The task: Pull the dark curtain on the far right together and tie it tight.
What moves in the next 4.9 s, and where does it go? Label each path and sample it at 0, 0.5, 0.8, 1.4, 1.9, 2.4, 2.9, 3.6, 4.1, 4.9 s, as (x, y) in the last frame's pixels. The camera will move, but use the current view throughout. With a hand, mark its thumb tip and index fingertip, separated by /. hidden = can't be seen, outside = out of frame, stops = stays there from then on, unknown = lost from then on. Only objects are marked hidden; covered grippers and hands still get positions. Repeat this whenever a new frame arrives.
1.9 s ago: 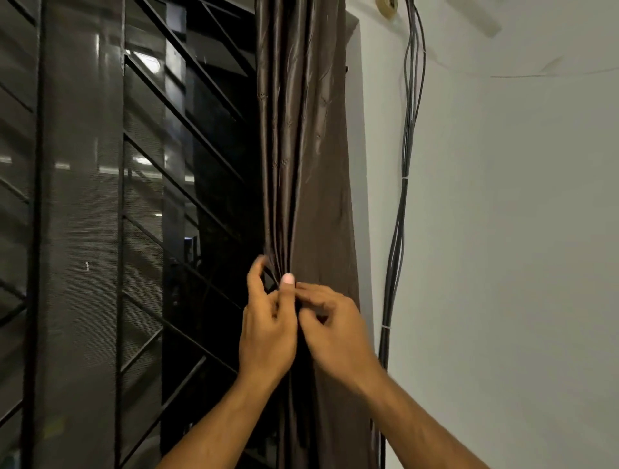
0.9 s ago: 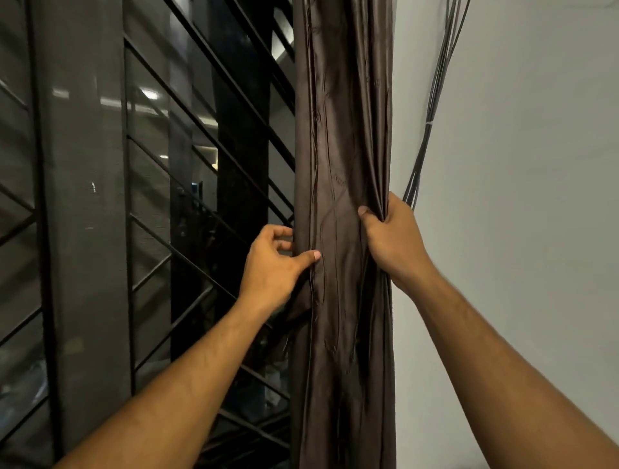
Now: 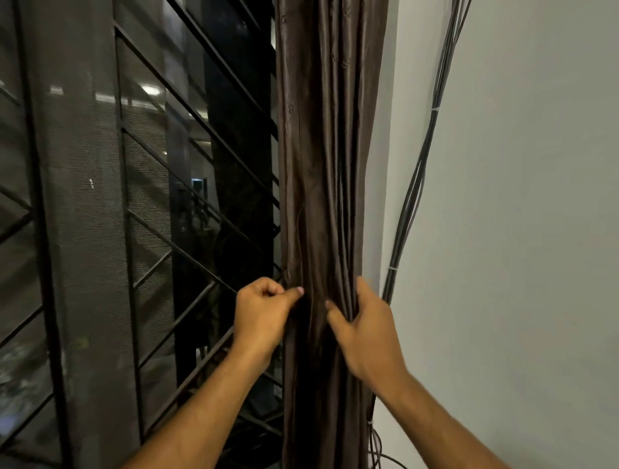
dark brown curtain: (324, 251) (301, 250) (305, 249) (298, 245) (294, 243) (295, 251) (300, 255) (297, 285) (302, 287) (306, 283)
left hand: (300, 286)/(288, 299) (293, 285)/(305, 299) (290, 285)/(307, 292) (296, 278)/(307, 275) (293, 273)/(285, 267) (299, 280)/(306, 280) (303, 286)/(287, 289) (278, 311)/(286, 321) (288, 338)/(287, 324) (303, 305)/(298, 328)
right hand: (329, 301)/(330, 287) (292, 327)/(288, 322) (349, 259)/(355, 246) (295, 270)/(286, 270) (290, 258)/(293, 244) (301, 277)/(298, 277) (320, 283)/(310, 311) (292, 319)/(296, 330) (300, 331)/(300, 329) (293, 337)/(292, 348)

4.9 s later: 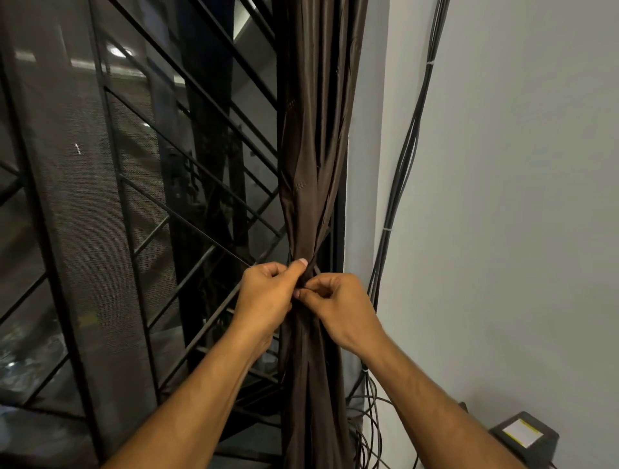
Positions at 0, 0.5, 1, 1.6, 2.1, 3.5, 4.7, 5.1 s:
dark brown curtain: (307, 240) (308, 237) (303, 245) (307, 249) (315, 246) hidden outside outside
left hand: (304, 261)/(300, 281) (306, 271)/(306, 284) (293, 275)/(299, 278) (297, 289)/(298, 289) (288, 278)/(288, 276) outside outside outside
right hand: (297, 290)/(296, 300) (306, 263)/(320, 255) (305, 270)/(312, 260) (311, 283)/(322, 294) (342, 267)/(340, 278) outside outside outside

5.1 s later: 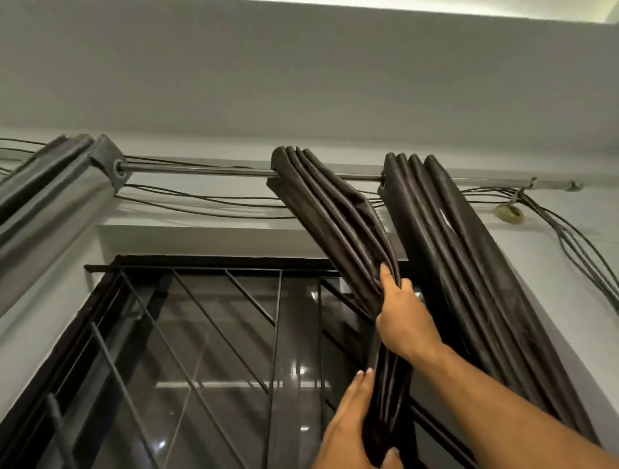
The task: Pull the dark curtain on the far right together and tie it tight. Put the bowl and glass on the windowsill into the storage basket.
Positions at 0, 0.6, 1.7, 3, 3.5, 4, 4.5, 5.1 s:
dark brown curtain: (379, 295) (346, 311) hidden hidden hidden hidden hidden hidden
left hand: (396, 429)/(367, 351) outside/(330, 449) unknown
right hand: (386, 311)/(388, 261) (322, 381)/(335, 318) unknown

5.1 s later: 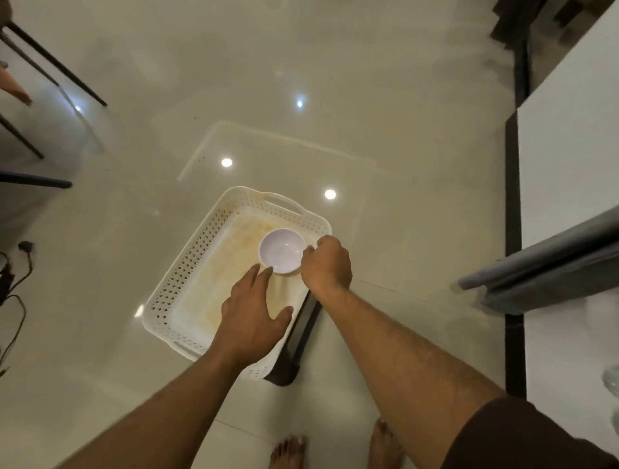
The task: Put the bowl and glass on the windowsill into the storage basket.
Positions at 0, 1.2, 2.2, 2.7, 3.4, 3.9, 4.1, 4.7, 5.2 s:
clear glass cup: hidden outside (461, 295) (247, 255) (227, 257) stops
clear glass cup: (611, 380) (611, 380) (611, 380) (611, 380) (611, 380) (611, 380) (611, 380) outside (611, 380)
left hand: (292, 304)/(268, 264) (597, 417)/(594, 374) (425, 314)/(407, 258) (219, 321)/(194, 271) (204, 316)/(185, 276) (390, 326)/(379, 296) (498, 354)/(485, 321) outside/(616, 368) (605, 391)/(599, 362)
right hand: (312, 246)/(317, 246) outside (480, 316)/(466, 306) (258, 265)/(265, 252) (234, 259)/(246, 258) (441, 296)/(432, 295) (566, 359)/(551, 358) outside outside

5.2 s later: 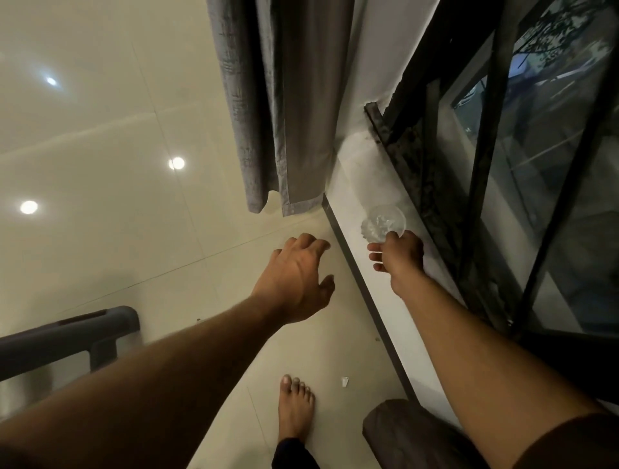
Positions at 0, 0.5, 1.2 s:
clear glass cup: (383, 223) (142, 260) outside
left hand: (335, 273)/(328, 239) (23, 406)/(9, 336) outside
right hand: (394, 240)/(387, 236) (144, 284)/(135, 276) outside

